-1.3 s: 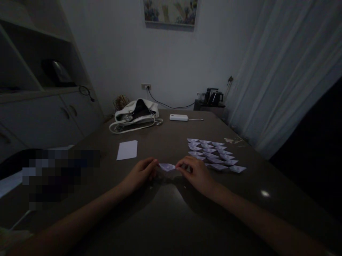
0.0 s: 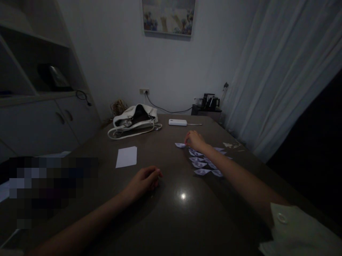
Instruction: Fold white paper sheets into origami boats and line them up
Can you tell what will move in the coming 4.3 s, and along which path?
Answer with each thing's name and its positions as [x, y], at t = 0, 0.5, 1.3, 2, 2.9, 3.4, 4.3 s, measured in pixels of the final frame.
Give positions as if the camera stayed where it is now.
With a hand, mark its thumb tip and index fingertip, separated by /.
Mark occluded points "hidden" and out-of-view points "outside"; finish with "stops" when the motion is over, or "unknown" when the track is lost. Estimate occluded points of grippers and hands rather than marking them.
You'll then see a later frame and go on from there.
left hand: [162, 168]/[161, 177] [163, 170]/[161, 179] [133, 165]/[132, 157] [128, 165]/[131, 160] [129, 165]/[138, 158] [133, 164]/[134, 155] [129, 161]/[134, 155]
right hand: [187, 144]/[185, 144] [185, 146]/[182, 145] [176, 190]/[169, 186] stops

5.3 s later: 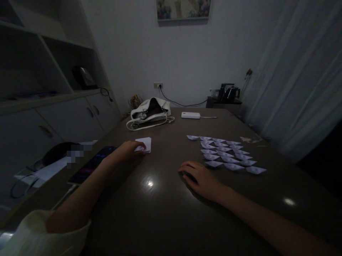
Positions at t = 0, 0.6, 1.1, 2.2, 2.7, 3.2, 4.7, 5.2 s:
white paper sheet: [143, 144] [144, 142] [177, 167] [175, 180] [176, 181] stops
left hand: [144, 152]/[145, 148] [140, 143]/[146, 138] [171, 168]/[177, 166] [163, 171]/[171, 175] [170, 177]/[174, 178] [171, 181]/[176, 181] stops
right hand: [186, 176]/[179, 172] [185, 176]/[178, 173] [184, 173]/[180, 174] [189, 180]/[183, 183] [190, 181]/[185, 185] [192, 181]/[183, 184] [189, 181]/[182, 183] [189, 181]/[177, 179]

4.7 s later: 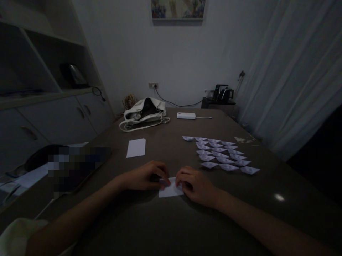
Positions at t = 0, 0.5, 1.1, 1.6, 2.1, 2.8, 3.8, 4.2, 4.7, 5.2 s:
left hand: [165, 188]/[171, 187] [165, 187]/[172, 187] [166, 187]/[172, 187] [171, 180]/[176, 180] [173, 175]/[171, 175] [166, 177]/[163, 178] [159, 178]/[156, 179] [160, 179]/[156, 179] [159, 179]/[156, 179] [164, 171]/[161, 173]
right hand: [185, 185]/[177, 187] [184, 184]/[172, 182] [180, 184]/[174, 182] [183, 182]/[181, 183] [181, 182]/[179, 184] [183, 183]/[180, 185] [183, 183]/[180, 185] [180, 184]/[168, 179] [184, 182]/[182, 183] [185, 182]/[182, 182]

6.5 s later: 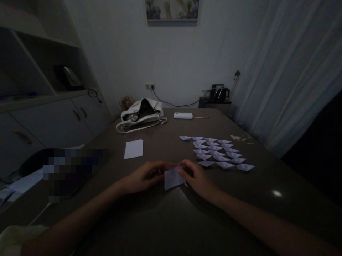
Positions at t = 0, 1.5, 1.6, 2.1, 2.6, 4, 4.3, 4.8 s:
white paper sheet: [174, 178] [174, 187] [174, 187] [174, 185] [174, 185] [175, 182] stops
left hand: [167, 177]/[175, 168] [173, 179]/[172, 177] [173, 179]/[172, 177] [172, 177]/[167, 181] [171, 177]/[167, 181] [170, 173]/[167, 179] stops
right hand: [179, 169]/[177, 169] [172, 181]/[170, 182] [172, 179]/[171, 181] [174, 175]/[172, 180] stops

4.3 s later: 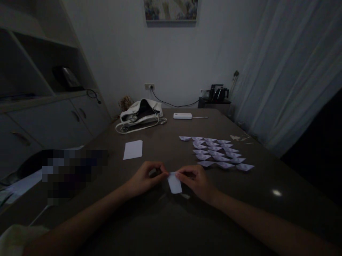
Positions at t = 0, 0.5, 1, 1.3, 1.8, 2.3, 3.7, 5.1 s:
left hand: [170, 173]/[166, 178] [169, 173]/[165, 177] [170, 172]/[167, 176] [170, 172]/[168, 176] [170, 174]/[168, 178] [170, 177]/[168, 180] [171, 183]/[168, 186] [172, 185]/[168, 187]

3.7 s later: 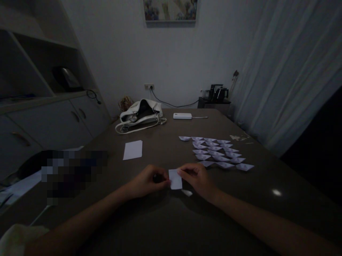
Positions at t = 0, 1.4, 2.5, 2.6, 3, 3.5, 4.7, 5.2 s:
white paper sheet: [175, 179] [176, 178] [175, 174] [175, 176] [173, 189] [175, 192] [173, 182] [172, 183]
left hand: [171, 183]/[168, 186] [172, 185]/[168, 187] [170, 181]/[168, 183] [171, 181]/[169, 182] [170, 186]/[165, 188] [172, 192]/[168, 198] [168, 182]/[168, 176] [169, 183]/[168, 179]
right hand: [177, 172]/[175, 176] [177, 170]/[175, 174] [178, 168]/[178, 171] [177, 169]/[177, 173] [173, 181]/[171, 182] [173, 181]/[174, 184] [179, 178]/[176, 177] [185, 176]/[181, 181]

